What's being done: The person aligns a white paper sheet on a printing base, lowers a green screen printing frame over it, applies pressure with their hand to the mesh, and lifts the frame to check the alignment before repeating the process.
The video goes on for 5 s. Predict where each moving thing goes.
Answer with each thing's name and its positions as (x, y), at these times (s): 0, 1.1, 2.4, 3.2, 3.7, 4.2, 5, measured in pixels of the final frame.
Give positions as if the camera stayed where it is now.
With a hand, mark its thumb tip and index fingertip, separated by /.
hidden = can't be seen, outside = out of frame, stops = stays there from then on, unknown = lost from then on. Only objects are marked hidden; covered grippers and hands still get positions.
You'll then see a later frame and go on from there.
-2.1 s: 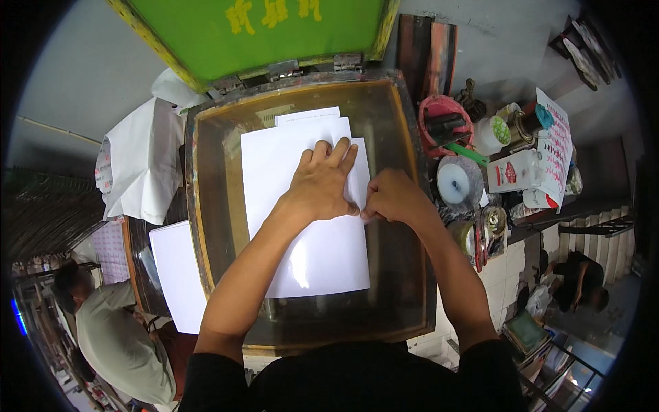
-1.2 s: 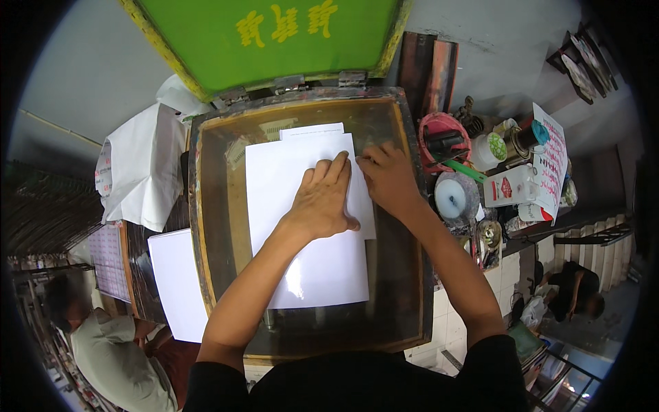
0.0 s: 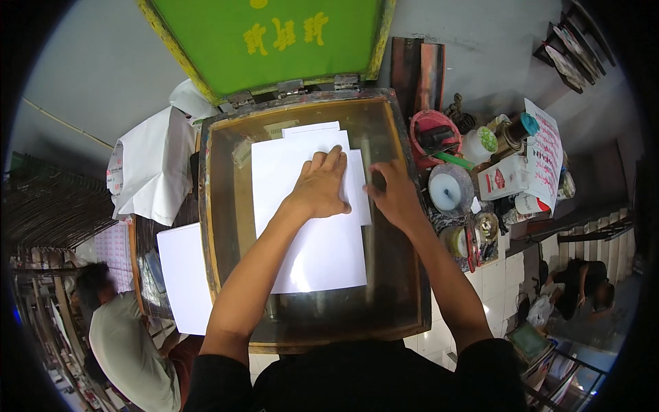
green flower-pattern screen with metal frame: hidden hidden hidden (471, 332) (564, 351) (511, 299) (308, 223)
left hand: (344, 211)/(341, 156) (345, 205)/(339, 153) (372, 329)/(368, 316) (390, 306)/(390, 298) (601, 320)/(585, 296) (404, 352)/(420, 280) (233, 259)/(215, 220)
right hand: (366, 193)/(374, 170) (365, 199)/(377, 190) (420, 270)/(422, 255) (489, 334)/(494, 332) (482, 393)/(509, 390) (509, 370)/(522, 351) (405, 257)/(412, 243)

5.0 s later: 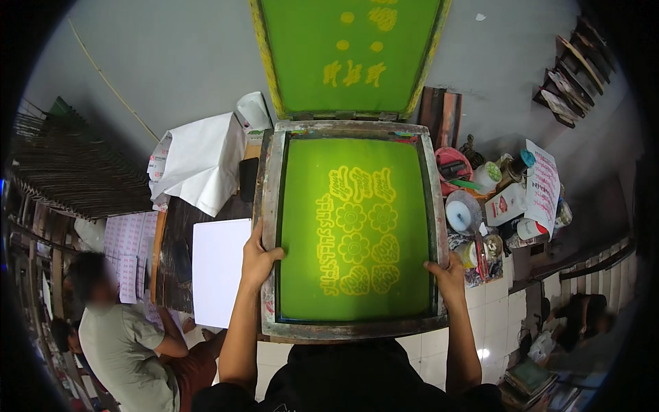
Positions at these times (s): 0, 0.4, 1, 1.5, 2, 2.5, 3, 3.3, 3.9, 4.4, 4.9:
right hand: (429, 265)/(435, 254) (426, 258)/(432, 248) (427, 258)/(433, 244) (425, 257)/(434, 244) (423, 255)/(432, 242) (425, 257)/(436, 245) (424, 252)/(432, 242) stops

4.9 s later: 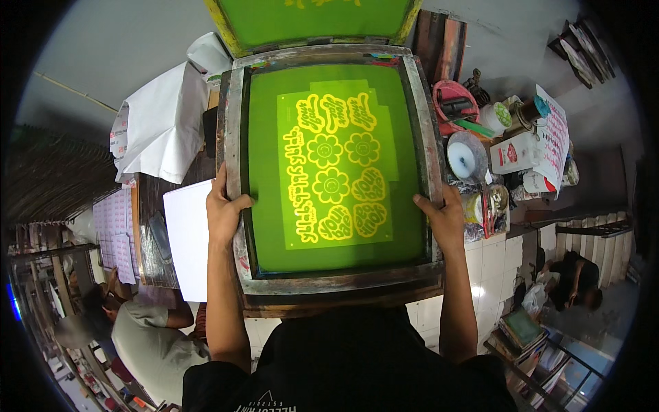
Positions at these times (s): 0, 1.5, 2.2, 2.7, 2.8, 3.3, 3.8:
green flower-pattern screen with metal frame: (336, 169) (326, 156) (319, 139) (321, 136) stops
left hand: (249, 202)/(230, 162) (250, 194)/(230, 169) (242, 205)/(226, 190) (240, 209)/(227, 196) (241, 210)/(227, 195) (242, 210)/(228, 194) (242, 210)/(224, 198)
right hand: (419, 200)/(428, 187) (345, 158)/(332, 147) (305, 144)/(293, 144) (306, 139)/(292, 143) (307, 140)/(291, 142) (311, 141)/(291, 141) (308, 137)/(290, 142)

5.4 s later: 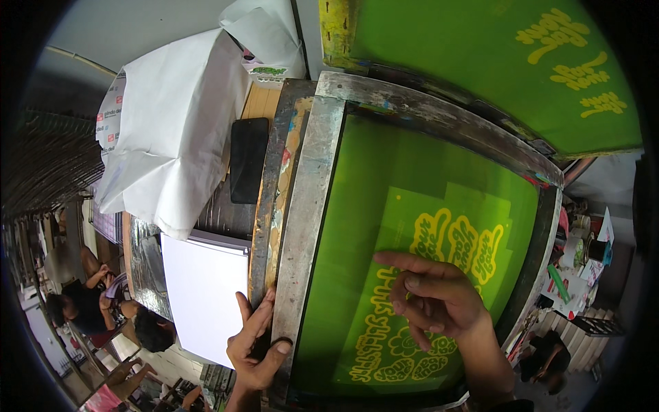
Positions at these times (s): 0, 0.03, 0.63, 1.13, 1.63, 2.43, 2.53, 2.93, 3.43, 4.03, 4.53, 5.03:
left hand: (290, 341)/(266, 296) (290, 341)/(266, 296) (292, 344)/(273, 300) (288, 341)/(264, 297) (283, 345)/(250, 294) (283, 345)/(251, 296) (283, 345)/(250, 295) (282, 344)/(254, 299) (285, 344)/(258, 300) (285, 344)/(259, 300) (283, 346)/(251, 297) (283, 346)/(249, 296)

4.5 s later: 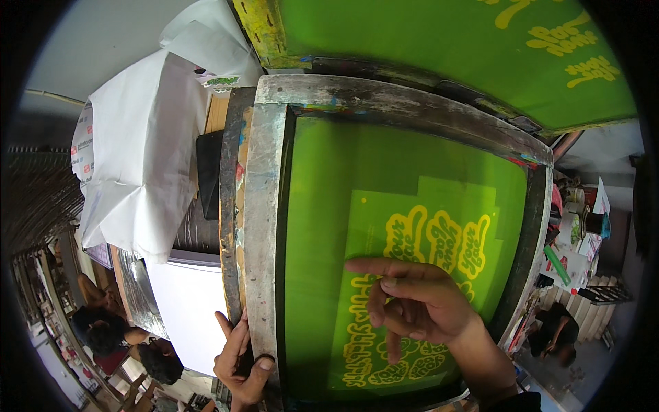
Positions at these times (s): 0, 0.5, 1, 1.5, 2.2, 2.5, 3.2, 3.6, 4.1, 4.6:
green flower-pattern screen with metal frame: (402, 260) (401, 260) (401, 260) (400, 260) (400, 261) (401, 260) (402, 260) (405, 270) (406, 308) (409, 320)
left hand: (270, 360)/(235, 314) (269, 360)/(232, 312) (270, 360)/(232, 312) (270, 360)/(233, 312) (265, 357)/(226, 311) (267, 360)/(229, 313) (268, 358)/(238, 315) (272, 348)/(246, 305) (285, 331)/(247, 279) (277, 334)/(246, 278)
right hand: (393, 278)/(352, 267) (392, 279)/(351, 267) (392, 279)/(351, 267) (392, 279)/(351, 267) (386, 284)/(346, 268) (390, 282)/(348, 267) (393, 279)/(351, 266) (397, 277)/(356, 262) (500, 323)/(528, 296) (472, 335)/(487, 328)

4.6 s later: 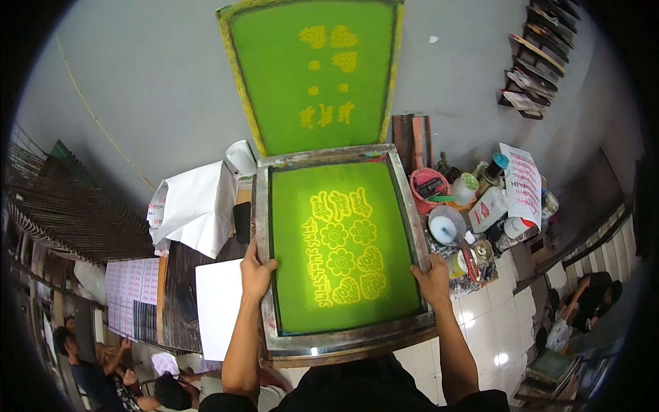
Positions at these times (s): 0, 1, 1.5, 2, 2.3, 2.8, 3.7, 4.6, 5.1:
green flower-pattern screen with metal frame: (342, 247) (527, 370) (452, 341) hidden hidden hidden hidden hidden hidden
hinged green screen with yellow dots and hearts: (317, 74) (317, 74) (317, 74) (317, 74) (317, 74) (312, 72) (343, 247) stops
left hand: (275, 264)/(261, 235) (432, 326)/(441, 293) (372, 359)/(369, 331) (372, 366)/(369, 341) (364, 336)/(357, 310) outside (313, 343)/(320, 330) (300, 272)/(294, 256) (304, 260)/(300, 242)
right hand: (415, 270)/(425, 263) outside/(513, 408) (461, 344)/(461, 345) (438, 312)/(437, 318) (442, 325)/(439, 326) (469, 369)/(466, 369) (460, 213)/(452, 206) (318, 226)/(309, 228) (319, 224)/(311, 231)

